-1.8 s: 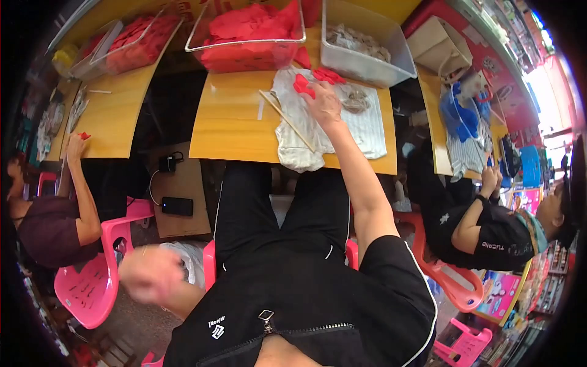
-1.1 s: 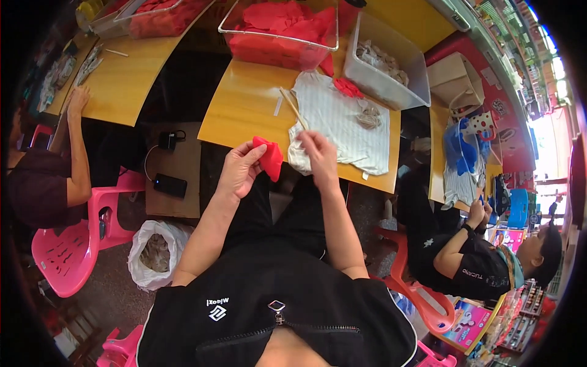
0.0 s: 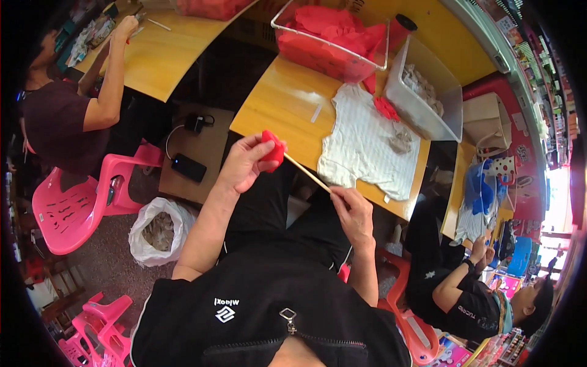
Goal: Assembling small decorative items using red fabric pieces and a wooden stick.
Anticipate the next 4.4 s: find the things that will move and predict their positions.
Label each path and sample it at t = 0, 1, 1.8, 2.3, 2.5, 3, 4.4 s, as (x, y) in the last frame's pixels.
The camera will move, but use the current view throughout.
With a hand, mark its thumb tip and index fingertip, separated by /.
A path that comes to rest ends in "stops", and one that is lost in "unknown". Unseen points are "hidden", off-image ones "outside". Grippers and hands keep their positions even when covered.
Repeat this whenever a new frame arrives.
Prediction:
red fabric piece: (273, 150) (284, 157) (293, 160) stops
wooden stick: (312, 176) (308, 188) (303, 185) (300, 187) (301, 185) (301, 187) (316, 184)
left hand: (269, 140)/(274, 134) (282, 147)/(288, 147) (288, 148)/(298, 154) (286, 147)/(298, 150) (283, 145)/(296, 146) (292, 152)/(300, 152) (293, 152)/(300, 151)
right hand: (334, 196)/(336, 190) (331, 203)/(329, 196) (314, 195)/(307, 195) (302, 192)/(294, 197) (306, 191)/(297, 196) (307, 191)/(297, 197) (328, 192)/(327, 193)

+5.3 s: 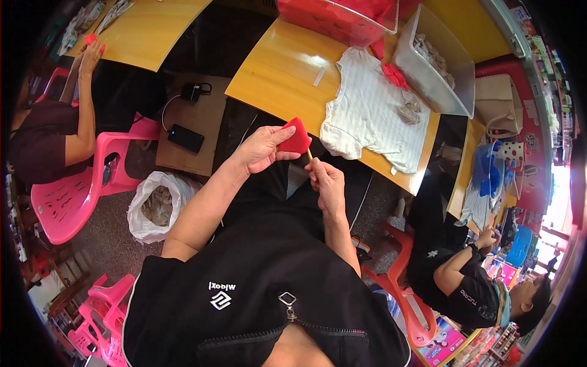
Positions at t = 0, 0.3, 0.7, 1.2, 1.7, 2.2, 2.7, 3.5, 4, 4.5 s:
red fabric piece: (295, 139) (297, 131) (302, 130) (306, 127) (292, 138) (293, 135) (295, 136) (294, 131) (294, 127) (296, 131)
left hand: (293, 125)/(304, 133) (281, 114)/(290, 113) (284, 120)/(295, 119) (288, 131)/(297, 127) (290, 118)/(293, 117) (292, 117)/(299, 121) (288, 116)/(300, 124) (285, 113)/(299, 119) (284, 110)/(295, 112) (288, 116)/(298, 116)

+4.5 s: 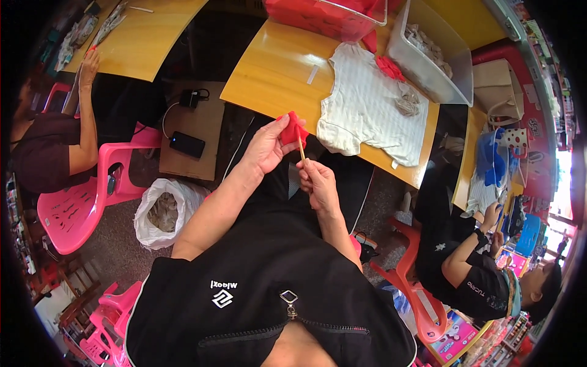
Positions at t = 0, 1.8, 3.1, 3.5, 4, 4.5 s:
left hand: (284, 117)/(294, 116) (293, 126)/(299, 127) (284, 119)/(291, 120) (282, 119)/(291, 119) (293, 118)/(299, 119) (290, 113)/(295, 114)
right hand: (308, 161)/(298, 166) (318, 168)/(311, 176) (311, 164)/(303, 170) (312, 164)/(303, 170) (307, 166)/(298, 172) (306, 162)/(299, 169)

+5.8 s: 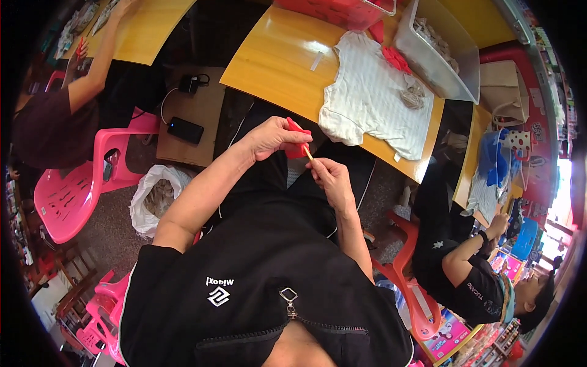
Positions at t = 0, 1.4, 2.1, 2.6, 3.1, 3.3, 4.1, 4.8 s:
red fabric piece: (296, 142) (297, 122) (281, 134) (294, 132) (290, 125) (304, 125) (310, 133) (299, 135)
wooden stick: (310, 157) (310, 146) (298, 159) (304, 155) (313, 163) (354, 132) (348, 113) (314, 106)
left hand: (307, 136)/(308, 136) (282, 102)/(293, 104) (247, 93)/(283, 82) (275, 129)/(284, 103) (270, 112)/(283, 104) (280, 108)/(292, 100) (293, 132)/(292, 128) (280, 125)/(277, 110)
right hand: (314, 160)/(307, 167) (317, 156)/(312, 156) (305, 166)/(306, 161) (309, 162)/(311, 159) (322, 174)/(324, 171) (344, 146)/(342, 140) (337, 127)/(334, 128) (319, 131)/(321, 131)

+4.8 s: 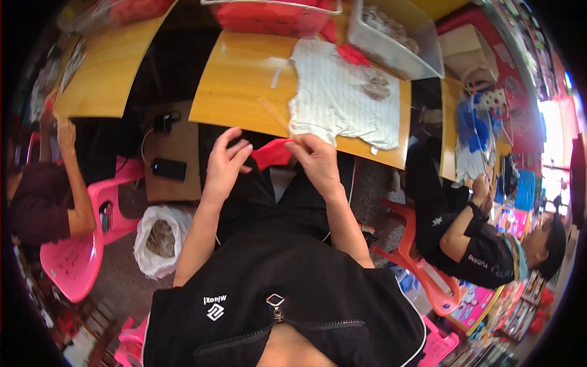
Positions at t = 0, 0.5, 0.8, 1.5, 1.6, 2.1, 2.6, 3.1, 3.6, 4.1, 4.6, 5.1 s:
red fabric piece: (273, 153) (256, 159) (250, 158) (256, 168) (257, 169) (259, 172) (263, 166) (260, 169) (253, 153) (254, 150) (259, 150) (259, 152)
wooden stick: (281, 122) (320, 79) (314, 77) stops
gray-brown filler piece: (376, 88) (376, 88) (376, 86) (363, 108) (364, 104) (363, 101) (356, 112) (356, 108) (359, 114) (281, 155) stops
left hand: (253, 148)/(247, 134) (252, 154)/(251, 150) (246, 154)/(246, 149) (254, 162)/(256, 158) (255, 162)/(257, 159) (257, 166)/(260, 162) (260, 162)/(264, 157) (257, 163)/(261, 159) (243, 146)/(253, 145) (250, 146)/(255, 144) (256, 145)/(260, 144) (256, 147)/(261, 146)
right hand: (291, 145)/(293, 144) (320, 94)/(321, 87) (375, 93)/(377, 84) (374, 113)/(376, 112) (360, 120)/(363, 116) (363, 117)/(363, 113) (362, 112)/(372, 116) (358, 108)/(374, 107) (357, 104)/(357, 102) (277, 158)/(276, 152) (282, 157)/(283, 149) (280, 158)/(281, 151)

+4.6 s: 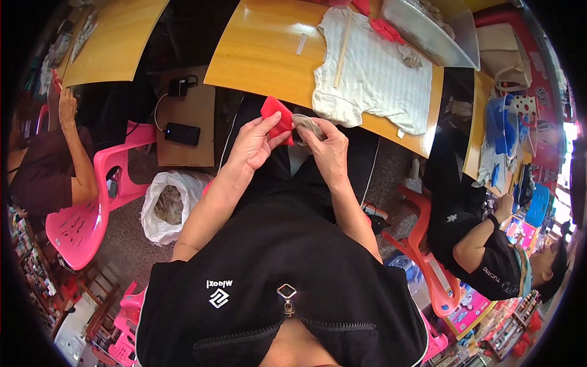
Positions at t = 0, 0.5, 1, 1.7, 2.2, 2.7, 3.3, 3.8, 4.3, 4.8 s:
red fabric piece: (278, 119) (278, 121) (284, 128) (291, 131) (293, 131) (295, 127) (296, 130) (294, 128) stops
gray-brown filler piece: (305, 128) (304, 130) (307, 132) (310, 137) (312, 131) (310, 132) (304, 150) (296, 149) (297, 150) (295, 145)
left hand: (275, 113)/(280, 113) (275, 116)/(281, 115) (289, 127)/(292, 127) (301, 133)/(302, 131) (297, 125)/(303, 125) (297, 124)/(303, 126) (298, 129)/(304, 132) (293, 127)/(301, 131) stops
right hand: (302, 128)/(305, 120) (300, 129)/(302, 122) (300, 132)/(303, 127) stops

